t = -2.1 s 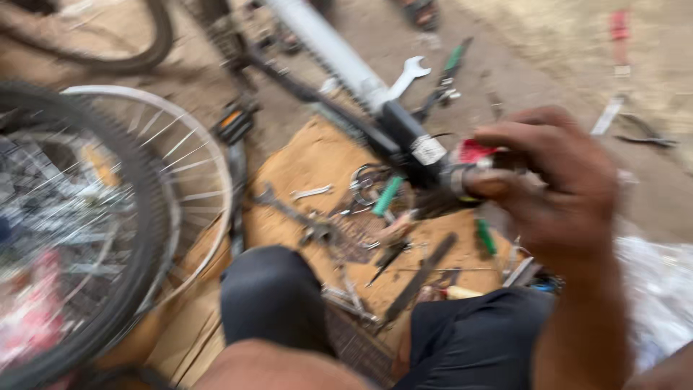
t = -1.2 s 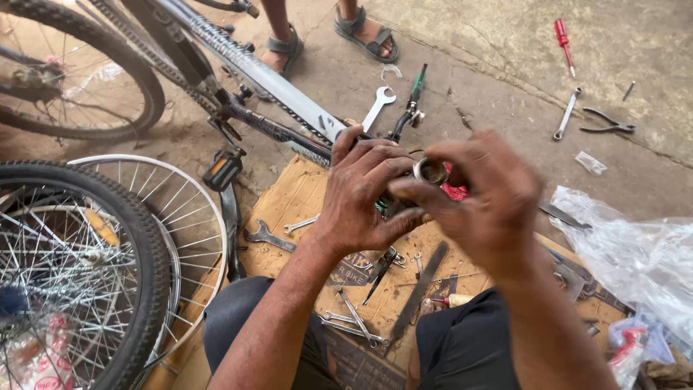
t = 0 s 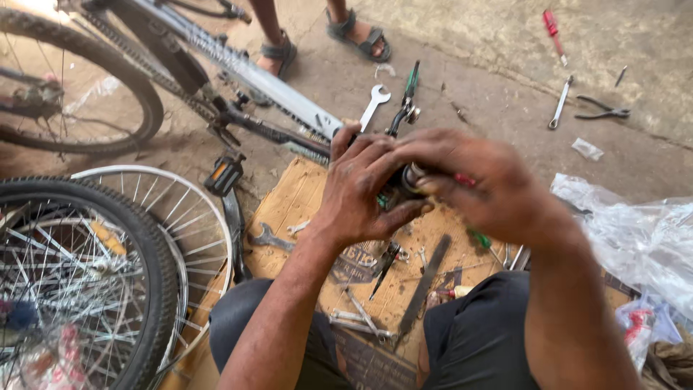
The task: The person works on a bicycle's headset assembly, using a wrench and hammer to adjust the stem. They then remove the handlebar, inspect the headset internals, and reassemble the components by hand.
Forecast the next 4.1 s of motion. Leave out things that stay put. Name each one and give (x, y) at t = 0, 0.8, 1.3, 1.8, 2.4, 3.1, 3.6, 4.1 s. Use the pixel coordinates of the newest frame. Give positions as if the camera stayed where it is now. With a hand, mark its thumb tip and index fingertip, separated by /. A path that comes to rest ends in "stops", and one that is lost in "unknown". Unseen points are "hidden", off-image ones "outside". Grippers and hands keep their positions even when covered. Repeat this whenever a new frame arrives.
silver threaded headset nut: (418, 175) (421, 175) (428, 169) (430, 161) (430, 162) (427, 159) (418, 153) (411, 147)
left hand: (427, 208)/(414, 149) (434, 201)/(419, 161) (436, 204)/(418, 149) (430, 202)/(417, 154) (426, 202)/(413, 155) (423, 199)/(409, 158) (487, 147)/(464, 110) (434, 133)/(421, 102)
right hand: (418, 184)/(399, 156) (386, 163)/(413, 149) (411, 154)/(464, 147) (420, 188)/(421, 149) (404, 181)/(414, 139) (393, 162)/(416, 134) (449, 136)/(433, 122) (418, 149)/(409, 129)

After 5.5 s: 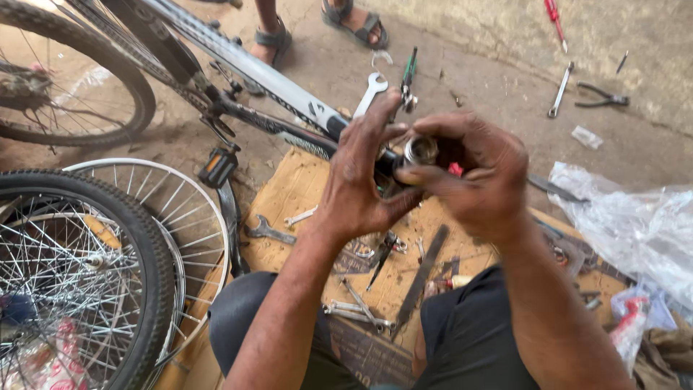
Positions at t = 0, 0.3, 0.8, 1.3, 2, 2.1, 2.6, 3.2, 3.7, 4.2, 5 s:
left hand: (430, 186)/(391, 95) (423, 188)/(388, 95) (428, 172)/(390, 91) (427, 183)/(391, 100) (427, 182)/(398, 104) (422, 179)/(397, 102) (429, 188)/(399, 108) (422, 184)/(396, 109) (426, 181)/(399, 99) (423, 186)/(395, 109) (422, 172)/(403, 95)
right hand: (395, 173)/(411, 131) (412, 170)/(412, 130) (393, 153)/(416, 112) (409, 163)/(427, 113) (407, 160)/(427, 112) (394, 166)/(418, 114) (422, 159)/(425, 114) (409, 155)/(422, 113) (410, 161)/(429, 109) (428, 164)/(426, 124) (391, 163)/(416, 120)

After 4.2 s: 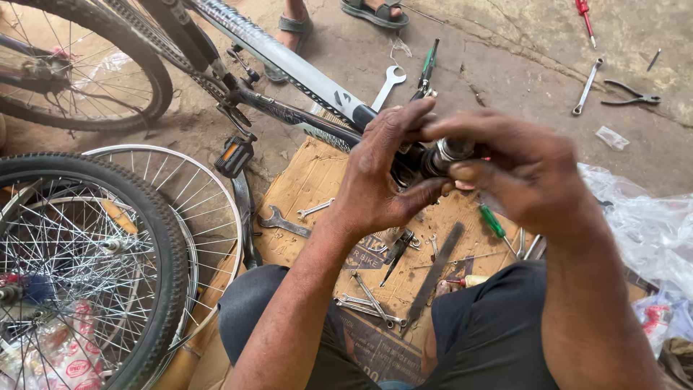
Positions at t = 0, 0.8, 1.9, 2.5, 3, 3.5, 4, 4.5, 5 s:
left hand: (445, 186)/(421, 106) (444, 172)/(429, 91) (446, 181)/(422, 95) (451, 181)/(423, 101) (443, 173)/(419, 95) (447, 174)/(420, 97) (445, 176)/(419, 95) (442, 183)/(420, 103) (447, 181)/(426, 100)
right hand: (454, 164)/(453, 122) (413, 162)/(442, 117) (432, 164)/(445, 117) (455, 169)/(439, 122) (418, 160)/(438, 117) (421, 154)/(443, 113) (420, 164)/(436, 116) (433, 168)/(450, 119) (421, 156)/(449, 127)

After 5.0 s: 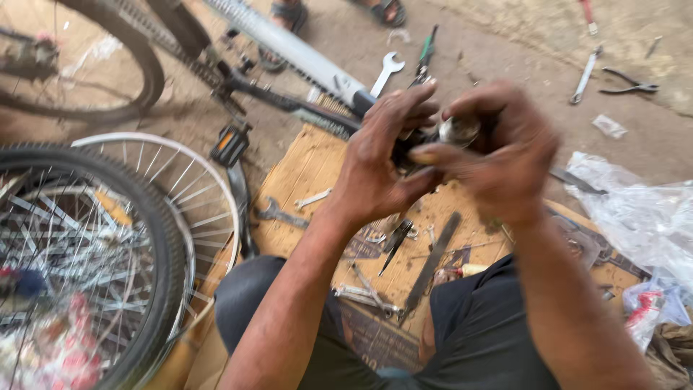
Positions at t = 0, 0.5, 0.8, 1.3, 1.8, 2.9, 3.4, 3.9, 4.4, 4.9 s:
right hand: (421, 144)/(451, 112) (432, 149)/(458, 96) (425, 146)/(453, 95) (448, 142)/(459, 94) (445, 149)/(445, 106) (444, 156)/(446, 106) (431, 146)/(454, 105) (426, 160)/(449, 101) (434, 158)/(451, 106) (428, 154)/(457, 99)

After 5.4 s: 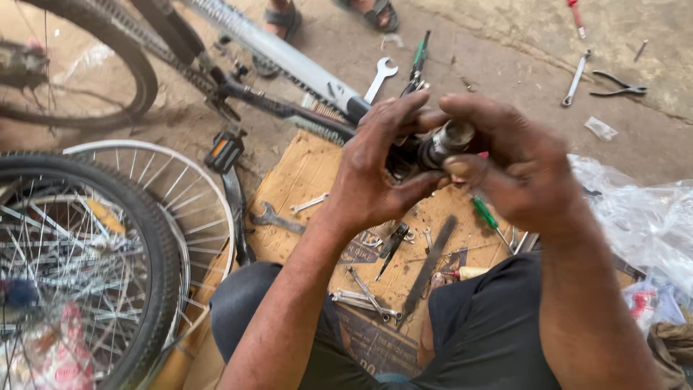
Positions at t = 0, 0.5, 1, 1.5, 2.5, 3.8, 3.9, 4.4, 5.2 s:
silver threaded headset nut: (452, 139) (449, 137) (441, 137) (448, 133) (442, 138) (439, 134) (436, 144) (440, 134) (440, 134)
right hand: (447, 157)/(454, 104) (425, 151)/(440, 112) (406, 148)/(444, 96) (431, 163)/(445, 114) (438, 159)/(431, 115) (420, 156)/(438, 102) (417, 157)/(434, 103) (401, 156)/(427, 104) (408, 154)/(423, 106)

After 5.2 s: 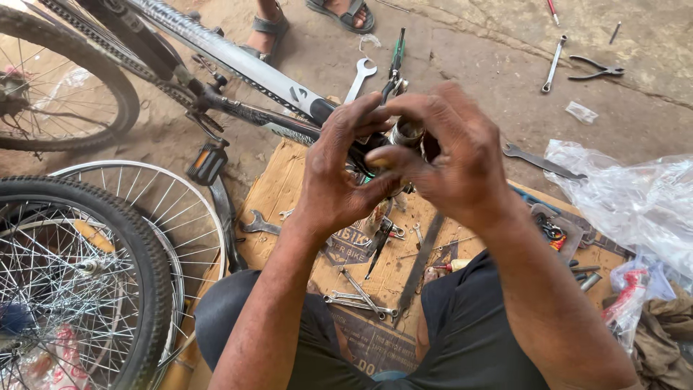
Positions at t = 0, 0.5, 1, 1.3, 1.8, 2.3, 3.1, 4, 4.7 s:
right hand: (378, 156)/(387, 108) (377, 155)/(378, 112) (380, 157)/(390, 115) (374, 158)/(394, 108) (377, 156)/(388, 113) (382, 151)/(396, 104) (395, 161)/(402, 109) (373, 154)/(387, 97) (384, 143)/(385, 100)

